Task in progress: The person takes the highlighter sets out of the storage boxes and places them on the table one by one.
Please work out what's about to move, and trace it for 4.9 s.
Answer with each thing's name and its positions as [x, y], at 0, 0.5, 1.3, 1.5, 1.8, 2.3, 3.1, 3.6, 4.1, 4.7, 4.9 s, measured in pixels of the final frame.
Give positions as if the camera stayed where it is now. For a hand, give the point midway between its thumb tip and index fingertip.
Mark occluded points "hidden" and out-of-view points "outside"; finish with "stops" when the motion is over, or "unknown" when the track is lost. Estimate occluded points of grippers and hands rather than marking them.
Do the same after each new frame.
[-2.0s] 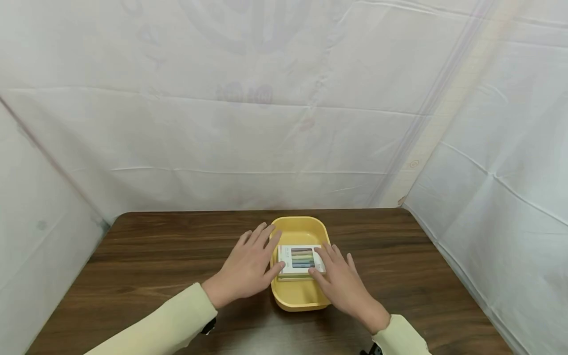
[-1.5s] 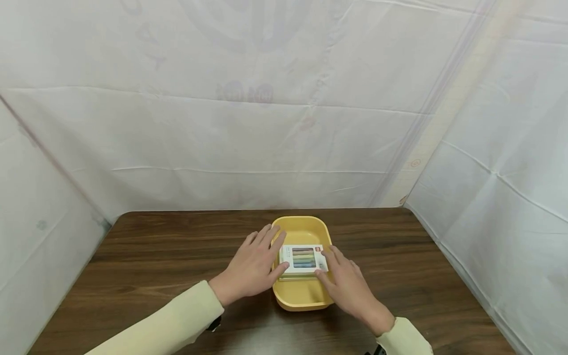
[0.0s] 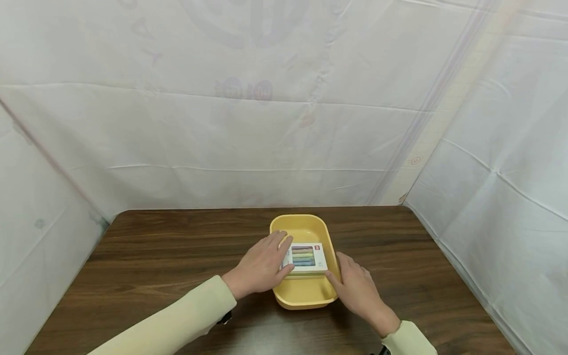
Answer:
left hand: [285, 253] [287, 253] [289, 255] [290, 255] [291, 254] [293, 257] stops
right hand: [325, 262] [324, 270] [325, 279] [327, 280] [328, 280] [327, 276] stops

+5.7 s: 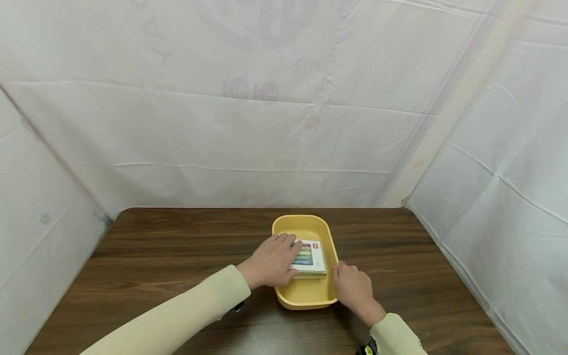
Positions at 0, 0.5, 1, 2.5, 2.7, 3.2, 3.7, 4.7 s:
white highlighter set box: [301, 255] [297, 254] [295, 252] [283, 250] [282, 250] [276, 251] [272, 252] [266, 253]
left hand: [294, 258] [290, 257] [288, 255] [276, 254] [274, 254] [269, 254] [265, 254] [259, 255]

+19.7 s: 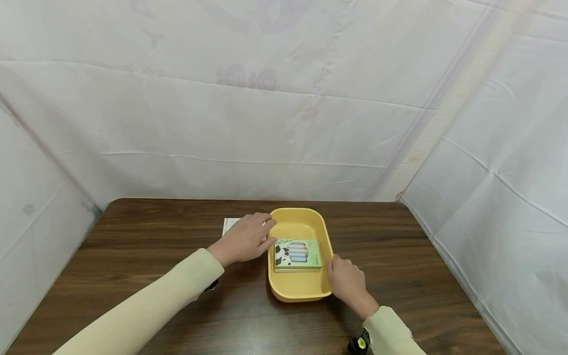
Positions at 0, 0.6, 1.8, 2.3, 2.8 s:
left hand: [269, 232] [273, 236] [280, 243] [282, 246] [285, 248]

